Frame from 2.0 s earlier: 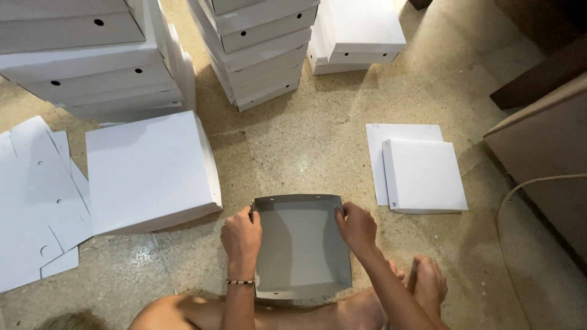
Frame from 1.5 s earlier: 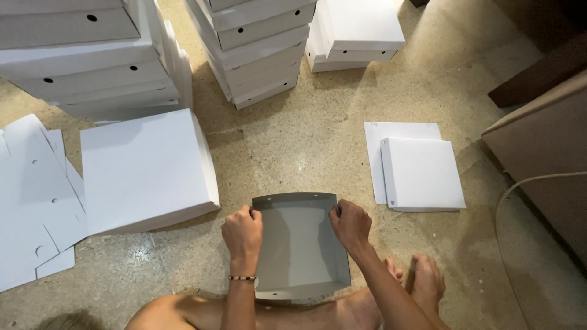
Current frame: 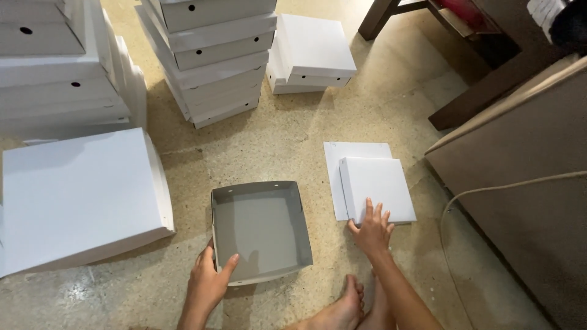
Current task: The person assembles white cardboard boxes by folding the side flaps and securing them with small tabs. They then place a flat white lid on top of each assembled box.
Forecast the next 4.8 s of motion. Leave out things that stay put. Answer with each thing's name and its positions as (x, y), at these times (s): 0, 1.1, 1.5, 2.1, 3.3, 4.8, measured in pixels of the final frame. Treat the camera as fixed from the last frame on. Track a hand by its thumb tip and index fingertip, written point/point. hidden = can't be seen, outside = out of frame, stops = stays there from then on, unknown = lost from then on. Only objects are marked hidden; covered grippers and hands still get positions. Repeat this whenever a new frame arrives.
white cardboard box lid: (377, 190) (366, 198) (367, 202) (359, 211) (250, 243) (252, 236)
left hand: (234, 259)/(216, 250) (231, 260)/(210, 244) (231, 260)/(208, 245) (340, 283)/(335, 279) (228, 285)/(217, 264) (210, 278)/(202, 267)
right hand: (349, 223)/(369, 198) (380, 204)/(414, 204) (385, 214)/(405, 217) (371, 221)/(395, 205) (286, 250)/(309, 228) (301, 265)/(303, 262)

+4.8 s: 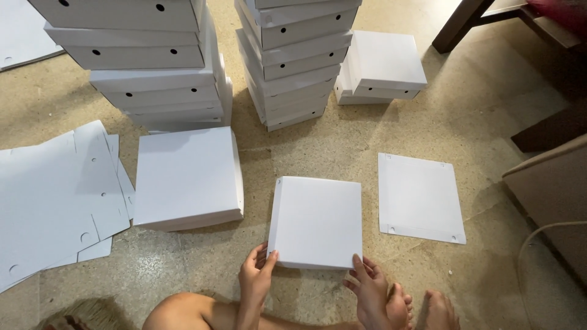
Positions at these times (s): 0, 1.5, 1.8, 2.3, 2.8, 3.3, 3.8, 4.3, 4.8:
white cardboard box lid: (317, 222) (319, 225) (320, 227) (321, 229) (324, 236) (324, 239) (328, 254) stops
left hand: (275, 255)/(269, 246) (287, 189)/(283, 183) (286, 191)/(281, 186) (286, 188)/(283, 190) (277, 196)/(277, 198) (276, 200)/(277, 205) (271, 221)/(278, 224) stops
right hand: (357, 259)/(359, 259) (354, 184)/(358, 187) (350, 188)/(354, 192) (352, 188)/(350, 187) (351, 191)/(349, 189) (351, 193)/(348, 191) (353, 207)/(349, 198) stops

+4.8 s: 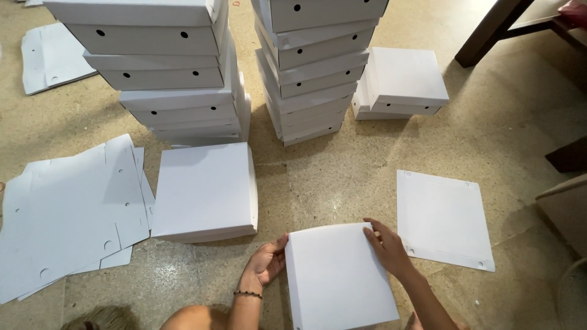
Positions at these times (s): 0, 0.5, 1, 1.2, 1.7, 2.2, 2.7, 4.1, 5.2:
white cardboard box lid: (339, 277) (343, 279) (412, 320) (419, 297) (354, 224) (358, 223) (358, 222) (379, 226) (369, 227)
left hand: (283, 236)/(290, 240) (293, 237)/(296, 232) (325, 329)/(325, 316) outside (296, 256)/(308, 254) (307, 261)/(310, 245) (304, 254)/(305, 242) (347, 270)/(336, 244) (390, 276)/(391, 270)
right hand: (367, 230)/(365, 220) (381, 237)/(383, 229) (478, 320)/(468, 318) (520, 306)/(516, 299) (403, 280)/(387, 263) (313, 274)/(318, 263) (314, 270)/(313, 261) (342, 254)/(338, 252) (399, 273)/(399, 265)

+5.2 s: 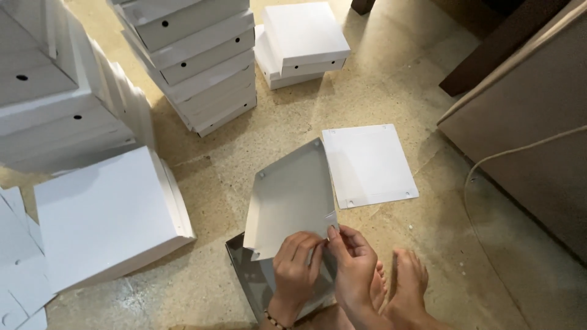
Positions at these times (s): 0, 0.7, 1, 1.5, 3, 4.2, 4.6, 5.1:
white cardboard box lid: (293, 202) (264, 217) (264, 218) (261, 216) (267, 219) (284, 268) (286, 265) (287, 241)
left hand: (322, 244)/(321, 239) (310, 233)/(306, 229) (312, 240)/(313, 234) (316, 243)/(318, 237) (325, 247)/(325, 237) (216, 259)/(216, 253) (226, 256)/(218, 248) (253, 281)/(244, 276)
right hand: (333, 236)/(333, 228) (323, 243)/(320, 233) (323, 242)/(318, 233) (325, 242)/(321, 233) (334, 252)/(323, 236) (322, 250)/(331, 232) (321, 248)/(333, 234) (333, 247)/(337, 253)

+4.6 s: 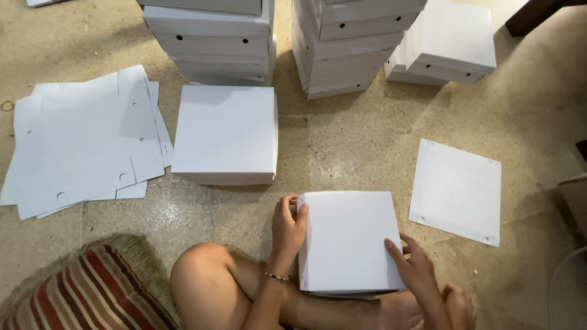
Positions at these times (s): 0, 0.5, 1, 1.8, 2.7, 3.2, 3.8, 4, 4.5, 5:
white cardboard box lid: (350, 241) (358, 221) (360, 217) (363, 217) (366, 212) (367, 212) (366, 209) (392, 199) (453, 206) (400, 187)
left hand: (305, 207)/(299, 197) (318, 239)/(307, 231) (315, 238)/(307, 220) (322, 246)/(310, 222) (325, 258)/(314, 207) (328, 255)/(318, 211) (327, 236)/(314, 222) (363, 240)/(353, 216) (444, 288)/(460, 270) (392, 253)/(391, 245)
right hand: (389, 242)/(402, 237) (400, 248)/(398, 256) (406, 246)/(408, 247) (404, 264)/(405, 265) (407, 257)/(406, 260) (406, 254)/(407, 256) (408, 254)/(408, 253) (438, 245)/(444, 236) (484, 247)/(506, 220) (404, 248)/(401, 242)

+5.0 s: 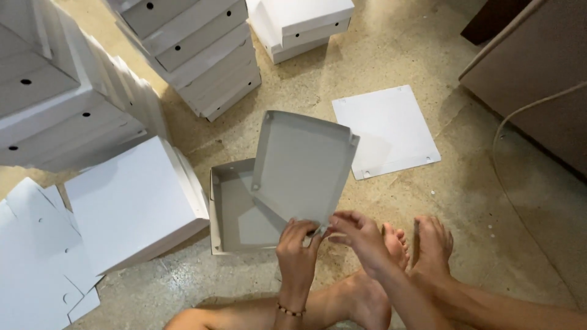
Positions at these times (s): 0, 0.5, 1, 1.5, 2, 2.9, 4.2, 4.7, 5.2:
white cardboard box lid: (303, 170) (277, 182) (277, 182) (271, 186) (259, 189) (299, 198) (330, 193) (341, 204) (360, 207)
left hand: (322, 235)/(317, 229) (319, 239)/(314, 223) (316, 234)/(315, 229) (318, 233)/(318, 229) (317, 237)/(313, 228) (216, 276)/(210, 273) unknown
right hand: (333, 222)/(333, 215) (331, 225)/(326, 220) (325, 229)/(325, 224) (323, 230)/(322, 226) (319, 248)/(313, 231) (346, 214)/(341, 216) (441, 210)/(464, 176) (464, 216)/(470, 192) (429, 224)/(439, 209)

